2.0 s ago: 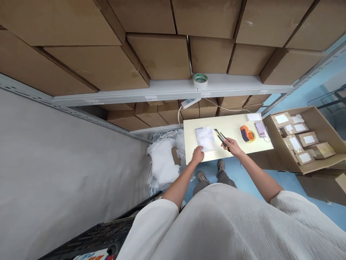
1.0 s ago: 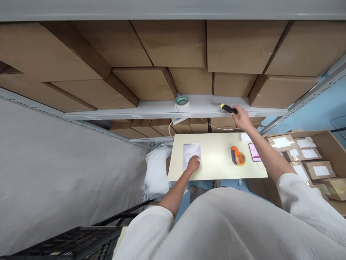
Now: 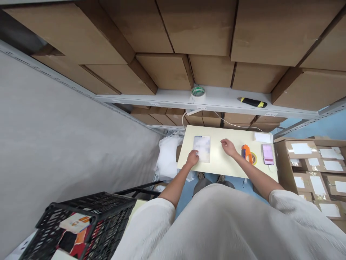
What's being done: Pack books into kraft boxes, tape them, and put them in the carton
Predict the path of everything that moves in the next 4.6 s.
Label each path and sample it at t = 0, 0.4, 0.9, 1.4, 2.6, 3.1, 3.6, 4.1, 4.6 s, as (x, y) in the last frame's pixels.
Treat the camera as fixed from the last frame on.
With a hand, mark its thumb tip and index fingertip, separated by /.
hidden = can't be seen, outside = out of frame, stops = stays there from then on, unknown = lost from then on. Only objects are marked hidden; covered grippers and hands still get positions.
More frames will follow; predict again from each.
book in white wrapping: (202, 149) (202, 149) (203, 150) (202, 150) (194, 139) stops
left hand: (197, 157)/(199, 152) (193, 156)/(196, 151) (195, 156)/(198, 151) (194, 156)/(197, 151) (187, 147)/(189, 141) (186, 149)/(188, 143) (186, 151)/(189, 145) (191, 154)/(194, 147) (201, 157)/(204, 150)
right hand: (222, 145)/(220, 143) (211, 155)/(210, 154) (209, 154)/(210, 153) (208, 156)/(209, 155) (199, 144)/(200, 142) (199, 145)/(201, 141) (203, 149)/(203, 146) (213, 155)/(213, 153) (221, 156)/(220, 154)

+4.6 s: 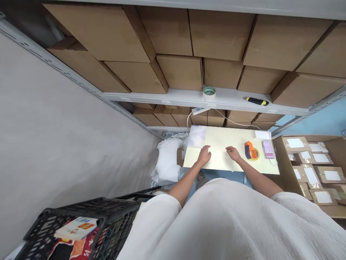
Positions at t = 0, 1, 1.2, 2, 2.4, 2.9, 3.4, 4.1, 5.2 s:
kraft box with white labels: hidden outside outside outside outside outside outside outside (177, 194)
left hand: (209, 153)/(211, 147) (190, 194)/(187, 185) (172, 230)/(168, 219) outside outside outside outside unknown
right hand: (227, 151)/(226, 150) (201, 176)/(199, 176) (180, 207)/(177, 206) outside outside outside outside outside (194, 216)/(181, 209)

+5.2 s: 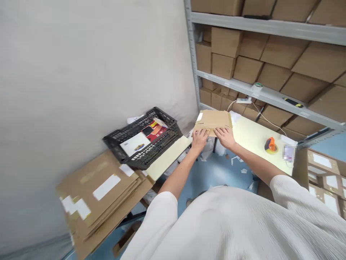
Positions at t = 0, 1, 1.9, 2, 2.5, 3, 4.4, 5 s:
kraft box with white labels: (214, 123) (246, 121) (239, 124) (240, 125) (239, 127) (239, 127) (241, 128) (242, 129)
left hand: (206, 137)/(211, 131) (236, 123)/(241, 123) (225, 123)/(228, 121) (226, 124)/(228, 122) (228, 130)/(228, 129) (228, 131)/(227, 129) (229, 123)/(231, 122) (231, 122)/(230, 120)
right hand: (218, 136)/(213, 130) (244, 130)/(244, 125) (247, 129)/(247, 129) (248, 129)/(249, 129) (251, 128)/(252, 127) (251, 128)/(252, 127) (252, 137)/(255, 137) (255, 134)/(258, 136)

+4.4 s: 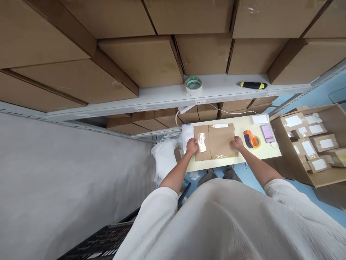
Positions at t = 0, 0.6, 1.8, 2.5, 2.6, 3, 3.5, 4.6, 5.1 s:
kraft box with white labels: (215, 142) (216, 143) (228, 131) (227, 134) (228, 135) (229, 136) (229, 136) (228, 129) (227, 134)
right hand: (232, 142)/(233, 138) (233, 137)/(236, 134) (248, 129)/(245, 130) (246, 133)/(242, 124) (247, 131)/(242, 126) (248, 128)/(242, 127) (244, 136)/(244, 127) (242, 128)/(241, 119) (242, 133)/(241, 124)

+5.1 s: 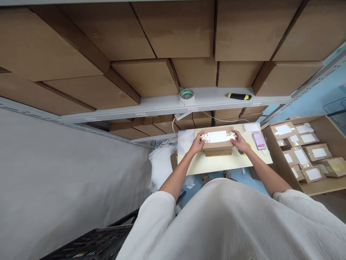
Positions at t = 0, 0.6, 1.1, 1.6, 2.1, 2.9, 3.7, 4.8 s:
orange and blue tape dispenser: (241, 151) (241, 151) (241, 151) (247, 144) (249, 143) (228, 137) (233, 138) (225, 138)
left hand: (205, 140)/(205, 132) (209, 144)/(207, 136) (222, 150)/(224, 144) (221, 149)/(223, 144) (221, 149)/(223, 144) (221, 149)/(223, 144) (218, 136)/(217, 135) unknown
right hand: (231, 139)/(231, 131) (233, 143)/(232, 135) (234, 143)/(234, 137) (240, 151)/(240, 149) (244, 147)/(244, 147) (231, 134)/(231, 136) (238, 146)/(236, 139) (236, 143)/(233, 137)

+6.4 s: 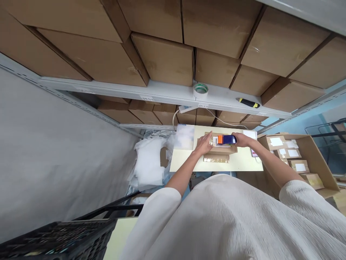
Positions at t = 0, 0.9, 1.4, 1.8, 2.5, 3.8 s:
kraft box with white labels: (220, 144) (223, 144) (224, 144) (226, 144) stops
orange and blue tape dispenser: (227, 139) (248, 144) (250, 147) (242, 146) (241, 146) (243, 151)
right hand: (233, 145)/(231, 140) (257, 151)/(254, 145) (260, 152)/(255, 147) (248, 153)/(245, 146) (246, 152)/(243, 144) (242, 155)/(244, 153)

